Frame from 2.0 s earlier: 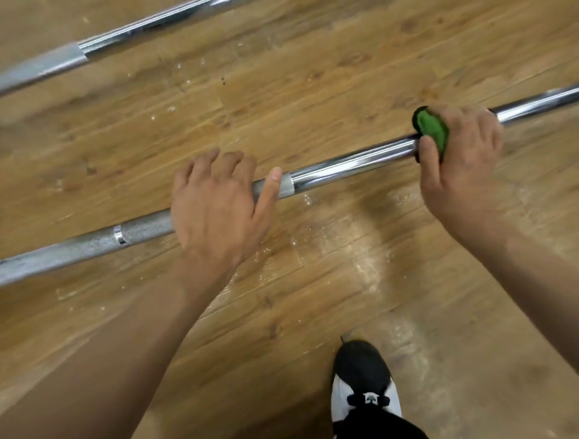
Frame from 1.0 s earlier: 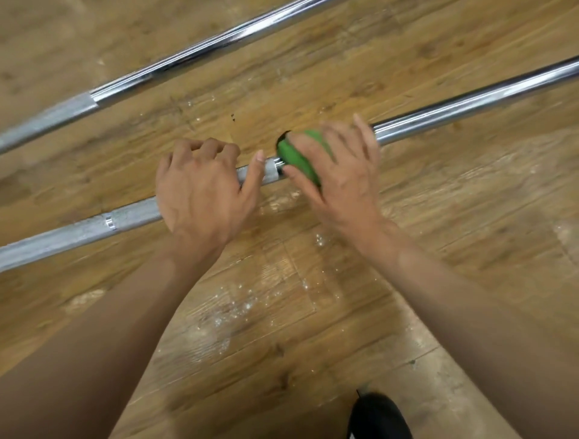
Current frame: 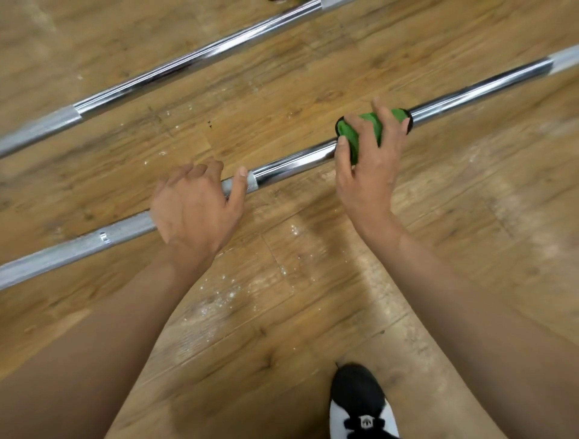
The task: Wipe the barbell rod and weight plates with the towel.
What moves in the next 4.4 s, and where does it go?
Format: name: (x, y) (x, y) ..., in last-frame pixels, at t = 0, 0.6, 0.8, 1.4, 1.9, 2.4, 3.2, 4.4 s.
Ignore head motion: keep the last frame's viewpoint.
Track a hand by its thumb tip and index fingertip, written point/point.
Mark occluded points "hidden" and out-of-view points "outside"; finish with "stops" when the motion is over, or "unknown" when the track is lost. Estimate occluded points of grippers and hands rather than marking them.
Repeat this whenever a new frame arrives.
green towel with black trim: (371, 127) (390, 175) (304, 235) (351, 307) (409, 322) (455, 298) (330, 252) (455, 161)
steel barbell with large black plates: (421, 113) (452, 171) (425, 211) (477, 284) (517, 321) (431, 333) (461, 225) (422, 185)
left hand: (239, 169)/(217, 180) (263, 227)/(236, 208) (267, 253)/(243, 230) (298, 323)/(271, 293) (326, 370)/(296, 328) (322, 366)/(293, 324) (276, 271)/(250, 253) (406, 176)/(352, 157)
right hand: (346, 136)/(350, 123) (364, 174)/(368, 172) (285, 244)/(286, 232) (334, 322)/(325, 295) (417, 313)/(410, 300) (473, 291)/(461, 273) (319, 260)/(322, 246) (446, 146)/(440, 149)

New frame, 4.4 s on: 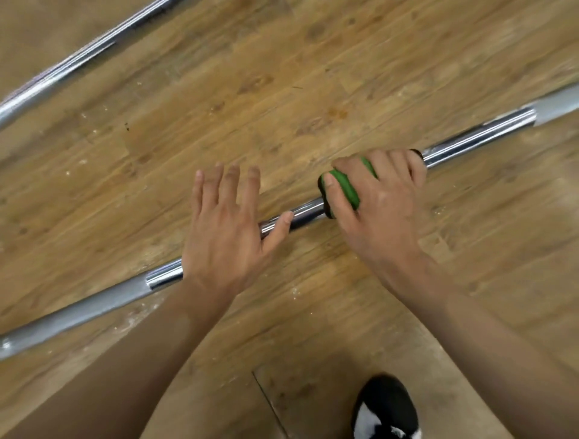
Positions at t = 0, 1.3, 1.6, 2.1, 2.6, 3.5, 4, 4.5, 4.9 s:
green towel with black trim: (347, 183) (494, 126) (335, 198) (442, 159) (470, 162) (378, 245) (407, 235) (500, 215) (503, 246)
steel barbell with large black plates: (312, 210) (344, 202) (304, 223) (328, 222) (340, 231) (328, 276) (352, 277) (357, 286) (368, 308)
left hand: (286, 205)/(246, 173) (284, 212)/(250, 207) (285, 216)/(250, 212) (289, 228)/(253, 223) (296, 241)/(261, 236) (312, 274)/(282, 264) (316, 284)/(286, 268) (322, 298)/(293, 278) (334, 326)/(303, 299)
right hand: (331, 168)/(338, 165) (501, 102)/(497, 106) (330, 193)/(334, 180) (443, 146)/(441, 149) (470, 144)/(466, 142) (341, 254)/(357, 236) (390, 242)/(383, 224) (467, 225)/(461, 205) (477, 257)/(469, 231)

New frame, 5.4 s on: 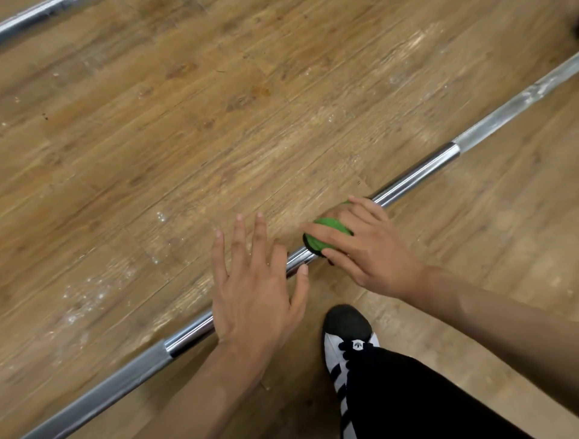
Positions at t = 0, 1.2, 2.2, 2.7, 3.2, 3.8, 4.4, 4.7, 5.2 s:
green towel with black trim: (330, 229) (314, 185) (341, 61) (327, 42) (302, 47) (284, 55) (254, 71) (308, 49) (343, 67)
steel barbell with large black plates: (299, 258) (280, 217) (251, 129) (240, 107) (232, 98) (231, 91) (223, 98) (236, 103) (257, 131)
left hand: (297, 264)/(270, 254) (274, 214)/(241, 216) (198, 126)/(179, 146) (193, 102)/(175, 136) (209, 99)/(170, 134) (207, 95)/(167, 130) (211, 98)/(173, 128) (215, 100)/(181, 119) (236, 133)/(192, 124)
right hand: (322, 239)/(306, 220) (298, 193)/(296, 185) (320, 66)/(323, 60) (316, 41)/(318, 32) (289, 50)/(288, 38) (270, 71)/(268, 45) (243, 75)/(241, 57) (301, 46)/(302, 44) (339, 62)/(339, 54)

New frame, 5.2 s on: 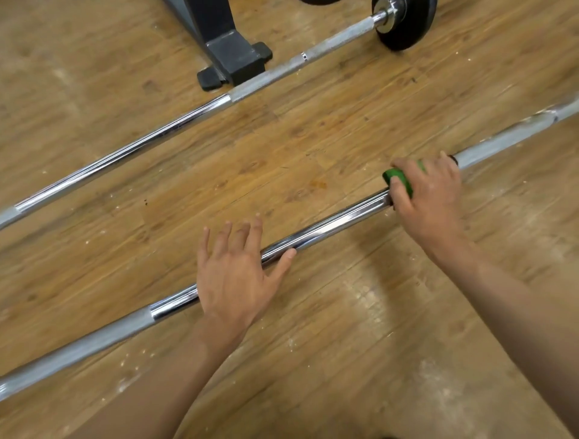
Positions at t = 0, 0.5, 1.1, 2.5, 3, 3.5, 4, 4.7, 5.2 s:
green towel with black trim: (400, 178) (366, 251) (406, 325) (477, 350) (494, 262) (453, 221) (413, 191) (488, 139) (481, 158)
steel barbell with large black plates: (309, 235) (324, 283) (365, 359) (400, 396) (375, 327) (343, 283) (359, 232) (418, 185) (435, 191)
left hand: (288, 243)/(252, 225) (322, 308)/(282, 256) (353, 409)/(360, 339) outside/(385, 389) (343, 379)/(348, 321) (319, 318)/(313, 278) (360, 256)/(315, 243) (429, 211)/(407, 168) (445, 239)/(430, 172)
right hand: (396, 175)/(396, 165) (353, 258)/(353, 239) (383, 343)/(380, 316) (464, 356)/(453, 326) (463, 271)/(462, 236) (428, 245)/(422, 214) (402, 202)/(403, 194) (483, 149)/(471, 141) (460, 165)/(456, 164)

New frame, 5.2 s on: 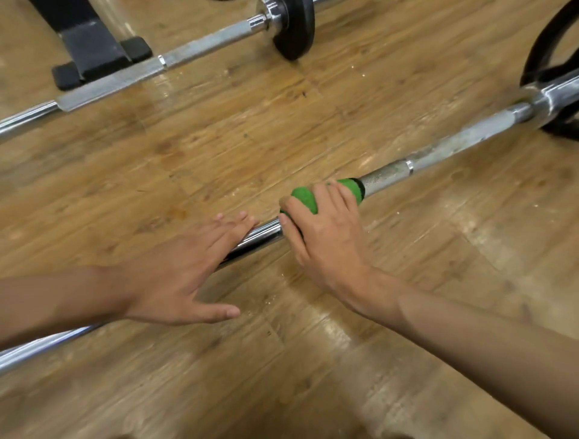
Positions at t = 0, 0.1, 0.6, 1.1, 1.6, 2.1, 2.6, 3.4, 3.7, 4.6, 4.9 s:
green towel with black trim: (312, 198) (313, 206) (318, 246) (333, 265) (342, 278) (364, 255) (376, 233) (403, 212) (358, 225) (389, 171) (311, 183)
steel barbell with large black plates: (253, 239) (260, 244) (280, 279) (300, 297) (421, 247) (319, 288) (320, 275) (318, 265) (306, 263) (289, 223) (267, 210)
left hand: (247, 303)/(252, 215) (250, 312)/(255, 220) (272, 351)/(275, 253) (280, 380)/(289, 280) (282, 394)/(302, 305) (272, 367)/(297, 295) (266, 351)/(292, 282) (264, 337)/(288, 273) (256, 333)/(283, 267) (240, 286)/(260, 221) (242, 273)/(249, 202)
right hand: (284, 207)/(291, 203) (295, 217)/(296, 205) (299, 257)/(297, 237) (310, 275)/(308, 258) (324, 278)/(320, 268) (343, 260)/(337, 252) (354, 236)/(345, 225) (382, 214)/(381, 205) (338, 229)/(338, 227) (375, 173)/(376, 161) (291, 186)/(292, 185)

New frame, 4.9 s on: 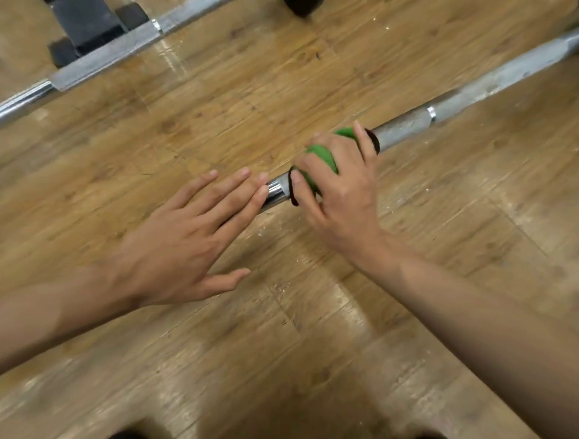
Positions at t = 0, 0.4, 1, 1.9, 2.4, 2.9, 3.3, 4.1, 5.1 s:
green towel with black trim: (326, 158) (370, 104) (325, 88) (359, 90) (374, 142) (375, 218) (419, 247) (517, 263) (523, 266)
steel barbell with large black plates: (277, 191) (265, 163) (247, 135) (256, 144) (286, 189) (324, 249) (353, 298) (395, 349) (393, 344)
left hand: (251, 261)/(255, 182) (242, 236)/(244, 151) (228, 206)/(230, 118) (236, 227)/(235, 132) (262, 272)/(261, 190) (272, 330)/(300, 257) (298, 389)/(334, 310) outside/(365, 373) outside/(361, 366)
right hand: (302, 162)/(304, 161) (344, 109)/(346, 109) (296, 92)/(302, 87) (339, 99)/(337, 86) (350, 152)/(349, 141) (359, 220)/(356, 209) (377, 244)/(375, 246) (504, 244)/(497, 241) (522, 239)/(509, 246)

